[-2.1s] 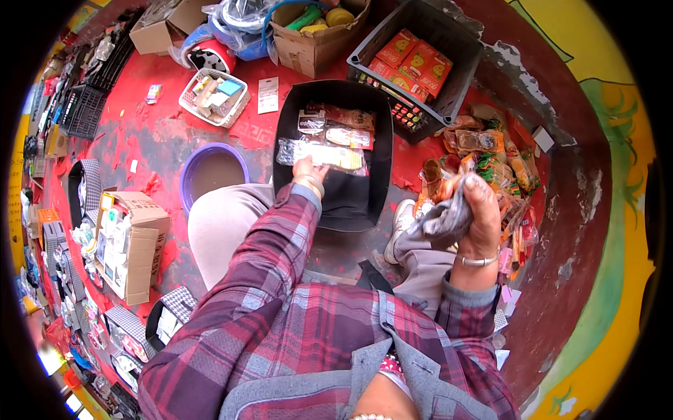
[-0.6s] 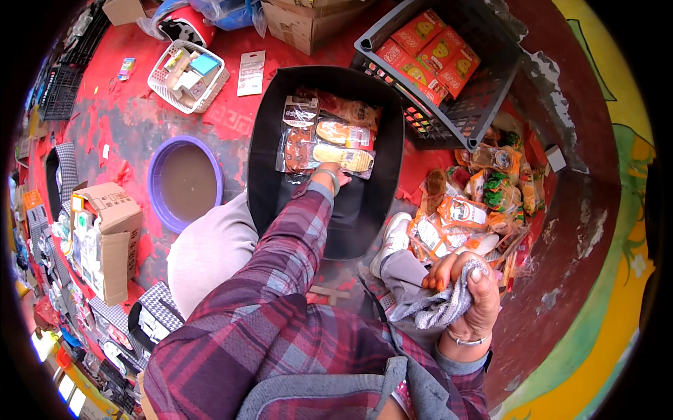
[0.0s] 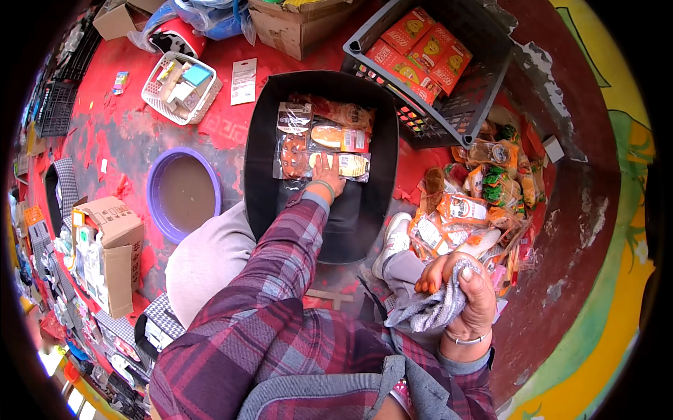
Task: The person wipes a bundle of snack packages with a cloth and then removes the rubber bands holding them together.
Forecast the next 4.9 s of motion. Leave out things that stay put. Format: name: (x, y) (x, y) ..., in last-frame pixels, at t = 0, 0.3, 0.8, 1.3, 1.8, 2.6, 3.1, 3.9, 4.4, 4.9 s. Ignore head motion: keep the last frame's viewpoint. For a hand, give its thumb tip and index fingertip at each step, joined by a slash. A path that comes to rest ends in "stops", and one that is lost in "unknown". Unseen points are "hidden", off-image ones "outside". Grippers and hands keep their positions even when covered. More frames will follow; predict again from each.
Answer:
grey cloth: (433, 304) (441, 305) (436, 318) (473, 329) (461, 195) (470, 208) hidden hidden (465, 321) (453, 314)
tied bundle of green and yellow packages: (503, 189) (503, 189) (503, 189) (503, 189) (503, 189) (510, 190) (497, 218) (458, 284) (440, 265) (423, 261)
flat clear packet with yellow contents: (326, 165) (324, 157) (308, 149) stops
left hand: (343, 181)/(333, 154) (340, 173)/(333, 149) (336, 181)/(332, 173) (414, 150)/(410, 142) (392, 210)/(393, 199) (365, 202)/(368, 189) (410, 231)/(410, 214) (436, 274)/(457, 223) (415, 273)/(435, 209) (415, 242)/(428, 217)
right hand: (468, 275)/(441, 283) (455, 272)/(434, 281) (443, 297)/(427, 280) (494, 296)/(489, 299) (485, 178)/(478, 184) (497, 201)/(490, 194) (491, 242)/(492, 211) (451, 333)/(502, 300) (471, 301)/(486, 242) (445, 287)/(438, 245)

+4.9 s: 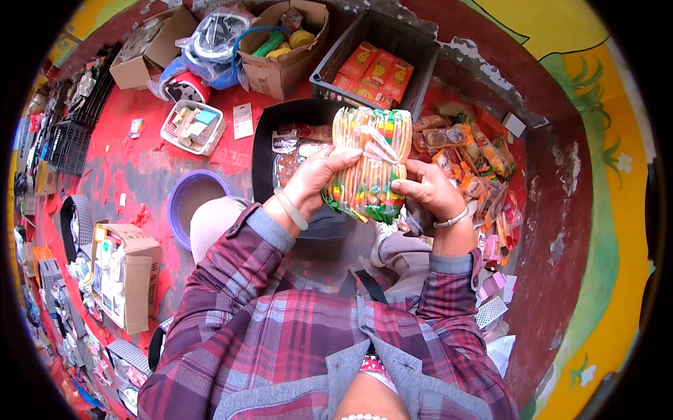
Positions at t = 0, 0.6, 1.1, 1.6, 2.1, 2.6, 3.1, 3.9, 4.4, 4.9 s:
grey cloth: (416, 215) (422, 210) (457, 179) (370, 161) (395, 134) (391, 183) (360, 152) (354, 156) (398, 139) (429, 151)
tied bundle of green and yellow packages: (368, 164) (346, 158) (342, 153) (330, 146) (381, 218) (357, 163) (338, 155) (318, 141) (352, 146) (417, 166)
left hand: (357, 150)/(369, 146) (327, 136)/(362, 134) (307, 145)/(351, 140) (307, 143)/(347, 131) (357, 202)/(382, 193) (327, 164)/(362, 153) (310, 148)/(339, 134) (293, 131)/(317, 119) (281, 151)/(327, 130) (348, 158)/(354, 139)
right hand: (393, 183)/(385, 168) (418, 171)/(389, 157) (498, 146)/(476, 142) (358, 197)/(362, 151) (389, 149)/(397, 116) (412, 179)/(401, 152) (370, 168)/(351, 143) (363, 178)/(341, 166) (402, 153)/(405, 112) (435, 133)/(429, 119)

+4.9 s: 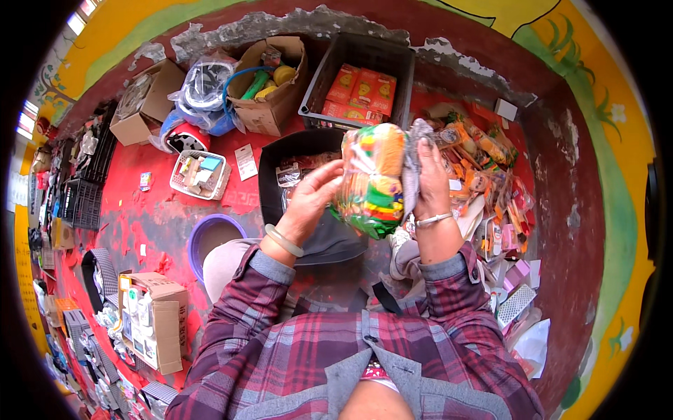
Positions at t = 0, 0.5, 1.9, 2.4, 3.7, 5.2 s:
grey cloth: (416, 157) (392, 158) (354, 179) (374, 155) (348, 215) (390, 169)
tied bundle of green and yellow packages: (373, 178) (362, 178) (337, 165) (367, 205) (331, 175) (350, 183)
left hand: (341, 181)/(345, 162) (337, 175)/(357, 157) (306, 166)/(332, 156) (350, 193)/(364, 175) (307, 166)/(333, 157) (325, 166)/(361, 165)
right hand: (417, 140)/(410, 128) (430, 137)/(405, 125) (351, 223)/(328, 216) (389, 162)/(373, 148) (359, 215)/(339, 216) (368, 180)/(389, 143)

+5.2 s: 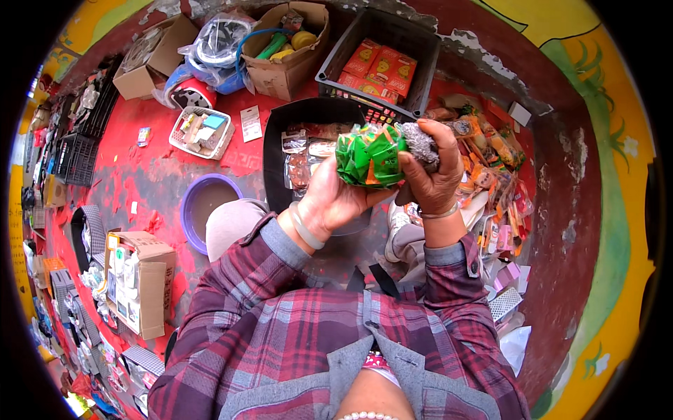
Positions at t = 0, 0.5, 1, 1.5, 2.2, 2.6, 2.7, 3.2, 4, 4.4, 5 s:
grey cloth: (421, 147) (439, 180) (473, 149) (428, 140) (449, 158) (439, 154) (456, 144) (400, 147) (416, 155) (436, 150) (408, 163)
tied bundle of green and yellow packages: (371, 155) (402, 156) (397, 163) (388, 175) (394, 169) (396, 167) (394, 167) (381, 184) (386, 169) (396, 192) (389, 198)
left hand: (348, 134)/(385, 139) (395, 203)/(376, 124) (385, 203)/(382, 142) (385, 213)/(384, 157) (385, 206)/(381, 145) (385, 204)/(381, 146) (387, 200)/(381, 146) (386, 203)/(376, 170) (391, 193)/(384, 150) (385, 182)/(389, 154) (387, 204)/(383, 163)
right hand: (395, 155)/(424, 121) (452, 124)/(450, 118) (511, 128)/(471, 108) (417, 138)/(420, 131) (466, 138)/(438, 114) (450, 124)/(438, 119) (481, 124)/(463, 113) (390, 149)/(399, 134) (410, 137)/(417, 125) (442, 126)/(435, 124) (410, 140)/(411, 136)

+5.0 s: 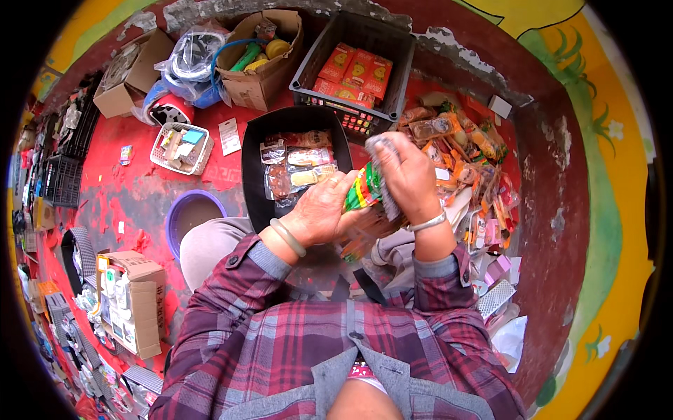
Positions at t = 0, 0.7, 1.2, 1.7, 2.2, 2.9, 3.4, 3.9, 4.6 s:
grey cloth: (382, 168) (399, 155) (402, 167) (420, 161) (406, 158) (397, 173) (385, 178) (403, 178) (396, 177)
tied bundle of green and yellow packages: (366, 205) (375, 207) (374, 200) (346, 174) (348, 178) (342, 166) (326, 156) (349, 186) (357, 204)
left hand: (364, 211)/(357, 170) (355, 204)/(361, 169) (371, 232)/(366, 171) (333, 201)/(332, 142) (334, 215)/(319, 147) (337, 202)/(313, 147) (321, 181)/(294, 134) (339, 210)/(327, 171) (351, 232)/(340, 184)
right hand: (381, 145)/(383, 141) (387, 150)/(383, 145) (397, 135)/(390, 138) (433, 149)/(415, 112) (414, 133)/(392, 127) (405, 137)/(404, 124) (383, 177)/(379, 150) (404, 147)/(399, 140) (381, 152)/(378, 142)

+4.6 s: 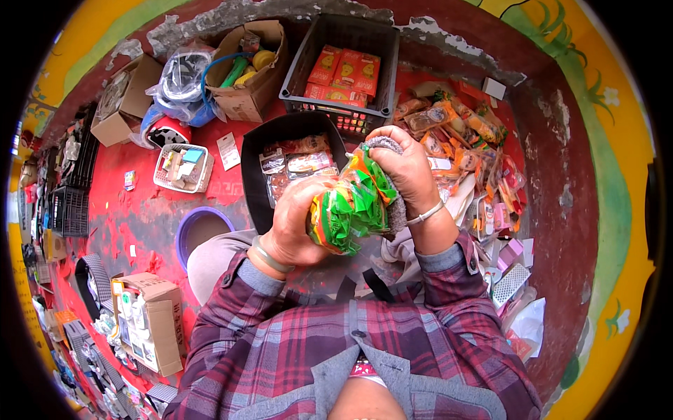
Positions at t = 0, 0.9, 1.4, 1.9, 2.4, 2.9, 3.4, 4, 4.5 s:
grey cloth: (389, 173) (350, 155) (400, 148) (375, 138) (381, 182) (339, 175) (395, 155) (390, 201) (384, 196)
tied bundle of green and yellow packages: (351, 205) (339, 197) (328, 174) (336, 181) (350, 200) (339, 204) (350, 177) (328, 151) (314, 161)
left hand: (350, 233)/(331, 187) (341, 196)/(332, 162) (306, 163)/(320, 148) (311, 168)/(331, 159) (350, 227)/(349, 177) (351, 221)/(341, 187) (345, 203)/(333, 159) (293, 151)/(302, 136) (280, 170)/(320, 152)
right hand: (371, 151)/(367, 140) (346, 150)/(354, 125) (403, 123)/(400, 108) (356, 141)/(367, 116) (353, 151)/(344, 148) (325, 175)/(319, 163) (399, 138)/(388, 126) (363, 153)/(351, 151) (352, 168)/(347, 162)

